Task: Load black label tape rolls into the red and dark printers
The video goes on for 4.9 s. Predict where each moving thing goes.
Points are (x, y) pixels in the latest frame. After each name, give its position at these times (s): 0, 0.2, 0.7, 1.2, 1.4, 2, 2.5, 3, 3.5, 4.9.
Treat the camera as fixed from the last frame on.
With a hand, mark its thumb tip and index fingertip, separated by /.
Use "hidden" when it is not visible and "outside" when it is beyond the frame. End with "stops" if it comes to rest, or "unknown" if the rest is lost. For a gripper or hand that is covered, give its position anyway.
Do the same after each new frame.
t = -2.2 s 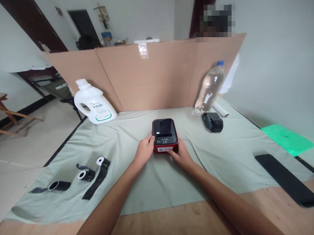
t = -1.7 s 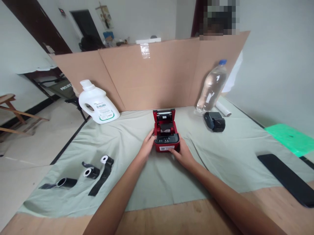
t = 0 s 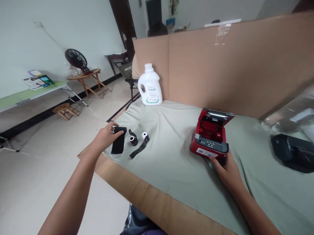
black label tape roll: (119, 131) (123, 135) (127, 134) stops
black label tape roll: (146, 136) (146, 136) (146, 136) (146, 136) (145, 136) (208, 129) (207, 129) (214, 131) (208, 135) hidden
left hand: (123, 131)/(119, 127) (125, 136)/(122, 134) (129, 132)/(126, 125) (132, 135)/(133, 133) (146, 136)/(142, 134) (207, 131)/(206, 120) (208, 129)/(208, 120) (213, 144)/(204, 126) (207, 151)/(210, 142) (200, 134)/(197, 128)
right hand: (211, 155)/(217, 144) (211, 155)/(217, 145) (211, 155)/(217, 145) (210, 155)/(217, 144) (210, 155)/(217, 144) (209, 134)/(202, 124) (207, 125)/(202, 120) (214, 131)/(212, 129) (209, 135)/(207, 133) (223, 140)/(227, 128)

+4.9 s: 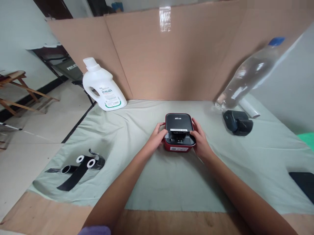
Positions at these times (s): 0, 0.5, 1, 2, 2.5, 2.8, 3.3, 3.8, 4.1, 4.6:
red label printer: (179, 133) (179, 134) (179, 134) (109, 116) stops
small dark printer: (237, 123) (237, 123) (237, 123) (237, 123) (237, 123) (237, 123) (236, 124) (174, 135) (173, 137) (174, 139)
left hand: (169, 132)/(167, 125) (169, 131)/(167, 125) (174, 135)/(178, 136) (98, 118)/(105, 107) unknown
right hand: (190, 132)/(192, 118) (190, 132)/(188, 120) (193, 135)/(191, 123) (108, 128)/(112, 105) (133, 129)/(133, 116) (219, 125)/(220, 121) (224, 123)/(239, 114) (168, 139)/(177, 126) (166, 140)/(179, 126) (180, 147)/(180, 141)

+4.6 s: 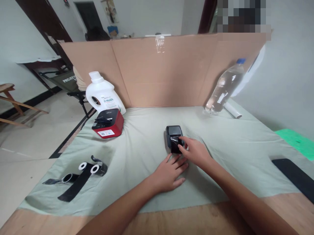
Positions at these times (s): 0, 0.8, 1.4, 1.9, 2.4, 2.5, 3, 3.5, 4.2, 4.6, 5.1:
black label tape roll: (85, 168) (85, 168) (85, 168) (85, 168) (85, 168) (85, 168) (85, 168) (85, 168) (92, 161) (98, 157) (169, 132)
black label tape roll: hidden hidden hidden hidden (174, 131) (174, 131) (176, 126) (123, 151) (120, 156) stops
left hand: (185, 181)/(188, 167) (163, 143)/(166, 134) (161, 142)/(166, 134) (169, 131)/(172, 124) (166, 119)/(165, 122) (174, 126)/(173, 127) (176, 128)/(177, 127) (126, 153)/(127, 148) (86, 160)/(84, 161) (100, 157)/(100, 147) (169, 132)/(166, 123)
right hand: (180, 145)/(179, 140) (185, 140)/(180, 131) (185, 140)/(180, 131) (182, 132)/(178, 126) (183, 133)/(179, 127) (183, 133)/(179, 128) (183, 135)/(180, 128) (183, 135)/(181, 128) (184, 135)/(182, 128) (180, 135)/(176, 131) (172, 128)/(169, 130)

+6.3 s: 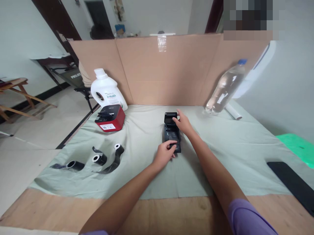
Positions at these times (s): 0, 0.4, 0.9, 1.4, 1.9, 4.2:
red label printer: (110, 119) (110, 119) (110, 119) (110, 119) (110, 119) (124, 112)
small dark printer: (171, 133) (171, 136) (171, 135) (171, 135) (172, 135) (225, 124)
left hand: (176, 145)/(177, 141) (175, 147)/(177, 144) (167, 129)/(165, 123) (167, 129)/(164, 124) (167, 130)/(163, 125) (114, 112)/(117, 116)
right hand: (174, 118)/(174, 113) (175, 129)/(175, 125) (175, 129)/(174, 123) (176, 129)/(176, 123) (180, 137)/(177, 127) (125, 124)/(130, 107)

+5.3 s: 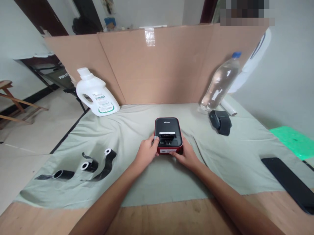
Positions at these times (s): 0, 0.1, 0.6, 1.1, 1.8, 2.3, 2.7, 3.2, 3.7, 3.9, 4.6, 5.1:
black label tape roll: hidden hidden hidden (167, 129) (169, 132) (156, 128) (81, 140) (75, 157) (73, 159) stops
black label tape roll: (110, 153) (110, 153) (110, 153) (110, 153) (110, 153) (110, 153) (110, 153) (110, 153) (109, 152) (118, 144) (160, 126) (162, 128)
left hand: (158, 138)/(161, 137) (157, 137)/(161, 136) (156, 137)/(156, 133) (156, 136)/(155, 130) (166, 135)/(170, 133) (157, 132)/(156, 125) (85, 135)/(81, 132) (80, 154)/(74, 154) (112, 152)/(108, 149) (120, 145)/(121, 141) (159, 128)/(159, 122) (162, 132)/(155, 119)
right hand: (170, 152)/(176, 131) (170, 152)/(176, 131) (170, 152)/(175, 132) (170, 152)/(175, 132) (171, 152)/(175, 132) (171, 151)/(174, 134) (171, 150)/(175, 134) (171, 150)/(173, 137) (170, 150)/(173, 135) (175, 146)/(180, 128) (169, 128)/(163, 127) (169, 129)/(164, 127)

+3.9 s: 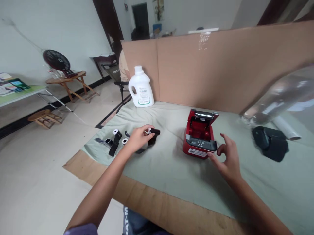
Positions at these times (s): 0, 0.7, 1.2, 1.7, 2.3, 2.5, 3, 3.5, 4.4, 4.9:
black label tape roll: (154, 132) (200, 125) (200, 128) (199, 133) (201, 136) (201, 136) hidden hidden hidden hidden
left hand: (156, 133)/(156, 130) (198, 127)/(196, 122) (199, 132)/(191, 119) (206, 154)/(207, 142) (207, 153)/(208, 142) (207, 153)/(208, 144) (210, 155)/(213, 150) (192, 134)/(189, 128) (191, 132)/(186, 128) (186, 135)/(184, 125)
right hand: (209, 150)/(219, 133) (208, 130)/(200, 128) (206, 132)/(200, 128) (205, 132)/(201, 133) (212, 122)/(215, 123) (215, 117)/(213, 116) (217, 128)/(214, 131) (213, 136)/(212, 126) (212, 137)/(210, 127) (198, 152)/(205, 134)

